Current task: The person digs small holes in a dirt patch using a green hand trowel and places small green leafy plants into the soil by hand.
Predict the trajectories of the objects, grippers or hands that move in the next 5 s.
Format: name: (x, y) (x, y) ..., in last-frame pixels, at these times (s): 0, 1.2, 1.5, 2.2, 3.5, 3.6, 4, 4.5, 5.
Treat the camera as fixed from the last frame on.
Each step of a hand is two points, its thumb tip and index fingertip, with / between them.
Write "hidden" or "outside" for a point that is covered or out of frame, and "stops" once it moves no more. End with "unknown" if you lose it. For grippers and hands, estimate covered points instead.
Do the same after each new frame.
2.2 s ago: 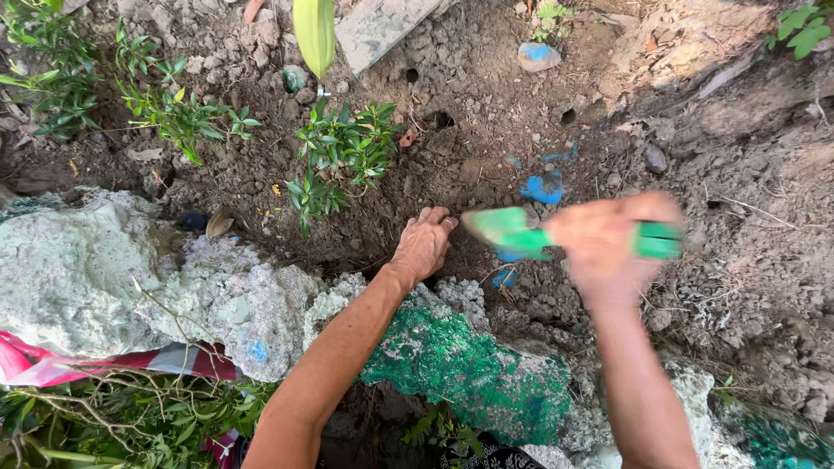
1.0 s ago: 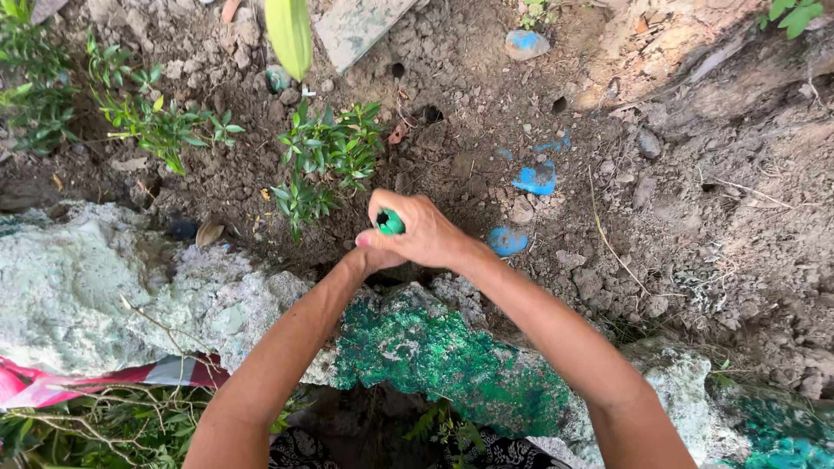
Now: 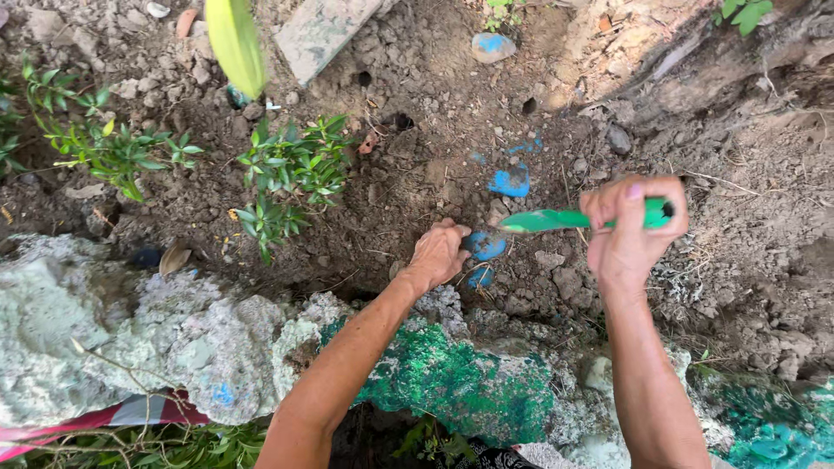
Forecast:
green hand trowel: (580, 219) (568, 229) (582, 197) (587, 209) (648, 207) (642, 207) (576, 188) (569, 191) (572, 202)
left hand: (468, 255)/(469, 231) (466, 248)/(475, 226) (472, 256)/(474, 233) (468, 254)/(474, 230) (483, 259)/(480, 235) (484, 261)/(483, 235) (485, 247)/(486, 232) (490, 265)/(487, 229) (484, 259)/(489, 230)
right hand: (630, 185)/(633, 200) (611, 204)/(612, 214) (653, 149)/(646, 166) (630, 175)/(636, 184) (726, 175)/(718, 192) (724, 172)/(722, 191) (630, 125)/(631, 141) (621, 138)/(621, 152) (616, 158)/(620, 173)

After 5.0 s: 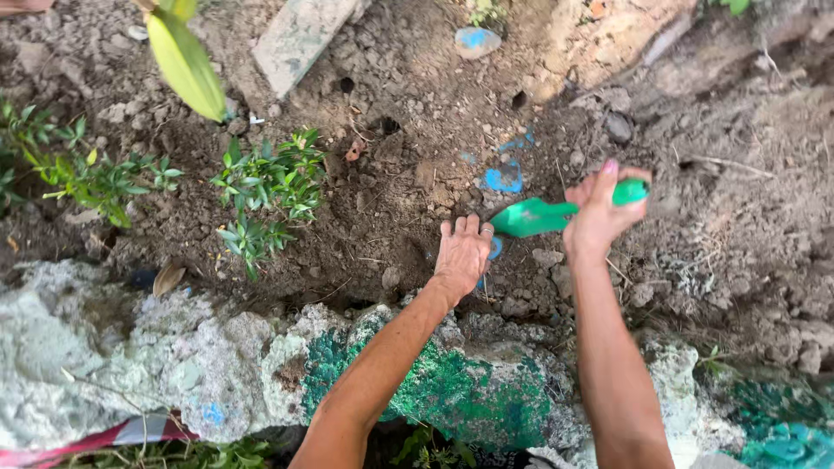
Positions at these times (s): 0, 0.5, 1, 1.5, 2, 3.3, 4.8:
green hand trowel: (563, 211) (568, 214) (588, 211) (555, 236) (549, 233) (512, 191) (506, 164)
large round blue-painted stone: (493, 246) (493, 246) (481, 260) (476, 255) (526, 119) (507, 80) (507, 80)
left hand: (480, 269)/(483, 240) (494, 278)/(486, 238) (461, 279)/(469, 241) (468, 274)/(477, 229) (529, 88)/(493, 101) (431, 263)/(436, 214) (430, 269)/(444, 224)
right hand: (606, 164)/(613, 179) (629, 166)/(626, 170) (658, 162)/(654, 178) (603, 195)/(601, 210) (598, 191)/(600, 209) (537, 124)/(547, 129) (542, 88)/(550, 105)

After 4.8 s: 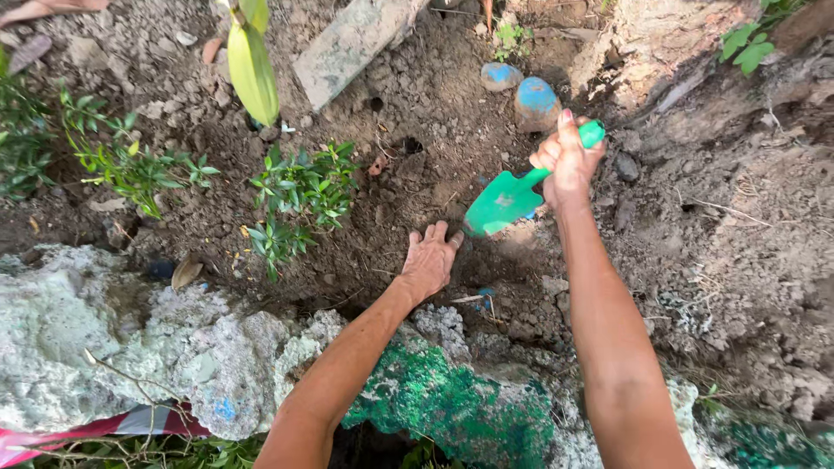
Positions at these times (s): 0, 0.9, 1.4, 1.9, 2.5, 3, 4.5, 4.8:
green hand trowel: (528, 184) (529, 224) (533, 235) (549, 289) (551, 266) (548, 248) (541, 300) (538, 274)
flat blue-streaked stone: hidden hidden hidden hidden hidden hidden (507, 132) (478, 131)
left hand: (443, 281)/(459, 238) (439, 261)/(449, 245) (438, 261)/(452, 242) (441, 260)/(455, 242) (441, 264)/(456, 239) (475, 268)/(465, 237) (519, 163)/(494, 102) (435, 266)/(426, 240)
right hand: (567, 115)/(573, 131) (553, 219)/(565, 217) (567, 230)/(560, 229) (579, 327)/(569, 296) (585, 292)/(574, 269) (588, 266)/(573, 249) (579, 339)/(571, 317) (563, 264)/(563, 270)

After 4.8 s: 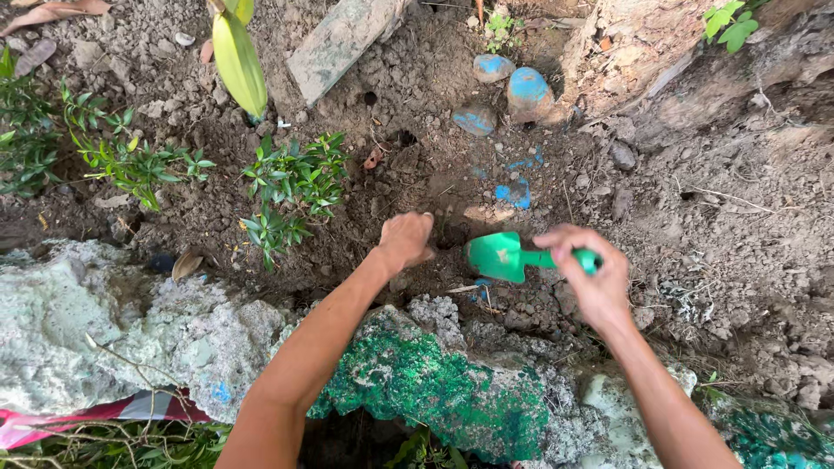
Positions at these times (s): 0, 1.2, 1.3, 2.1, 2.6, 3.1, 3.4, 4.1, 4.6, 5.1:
green hand trowel: (528, 258) (524, 245) (513, 244) (529, 238) (524, 261) (460, 256) (528, 248) (488, 259) (477, 277) (495, 272)
left hand: (430, 256)/(420, 230) (426, 262)/(438, 246) (427, 267)/(439, 245) (432, 262)/(446, 244) (427, 252)/(432, 247) (417, 255)/(419, 242) (420, 258)/(419, 246) (417, 262)/(416, 247) (421, 260)/(419, 246) (423, 259)/(439, 242)
right hand: (552, 247)/(552, 254) (536, 247)/(541, 254) (518, 227)/(526, 240) (550, 226)/(557, 230) (543, 268)/(549, 274) (446, 267)/(459, 267) (526, 239)/(538, 245) (478, 264)/(483, 267) (473, 280)/(484, 284) (483, 270)/(489, 274)

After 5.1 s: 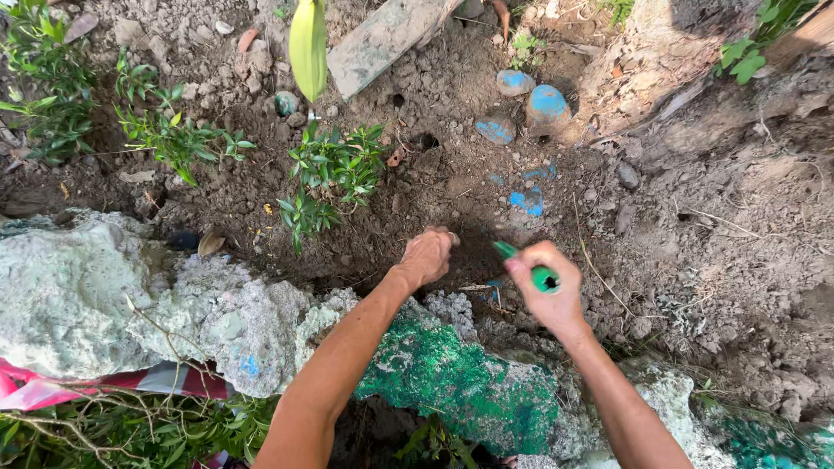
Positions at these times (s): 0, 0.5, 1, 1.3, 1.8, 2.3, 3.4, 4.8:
green hand trowel: (524, 264) (544, 244) (541, 247) (542, 254) (555, 247) (563, 222) (473, 268) (450, 272)
left hand: (439, 255)/(455, 239) (446, 260)/(450, 255) (449, 255)/(460, 251) (446, 267)/(457, 250) (463, 275)/(461, 230) (452, 259)/(428, 241) (432, 207)/(426, 196) (48, 299)/(59, 263)
right hand: (512, 263)/(518, 267) (603, 213)/(603, 221) (572, 263)/(589, 239) (572, 274)/(585, 261) (608, 259)/(610, 249) (606, 193)/(601, 211) (463, 274)/(470, 273) (440, 277)/(451, 272)

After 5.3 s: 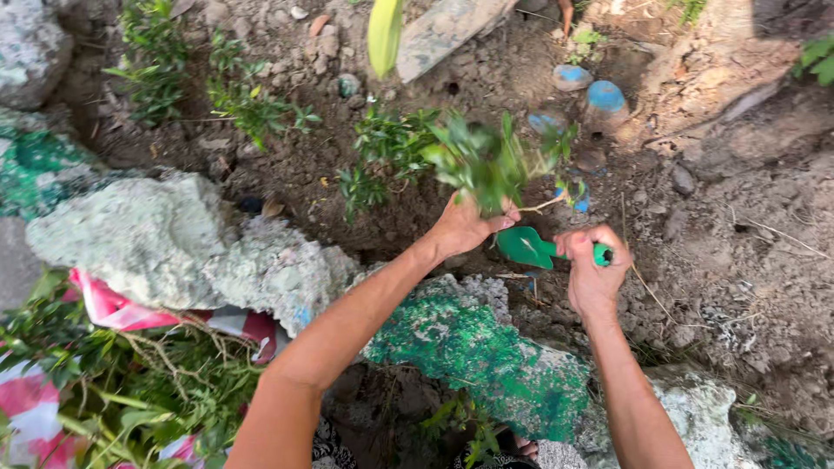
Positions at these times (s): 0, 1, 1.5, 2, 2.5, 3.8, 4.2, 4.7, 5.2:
green hand trowel: (550, 249) (571, 243) (595, 233) (528, 251) (577, 234) (622, 253) (618, 261) (647, 292) (610, 263)
small leafy seedling: (493, 163) (487, 222) (482, 218) (475, 201) (473, 207) (507, 249) stops
left hand: (514, 223)/(516, 220) (491, 227)/(497, 216) (489, 195)/(499, 201) (496, 209)/(495, 203) (496, 218)/(498, 204) (506, 239)/(507, 237) stops
right hand: (577, 232)/(581, 246) (634, 205)/(624, 224) (645, 206)/(642, 217) (521, 241)/(531, 249) (593, 209)/(599, 222) (671, 239)/(665, 250) (651, 271)/(657, 261) (671, 339)/(670, 313) (631, 298)/(629, 271)

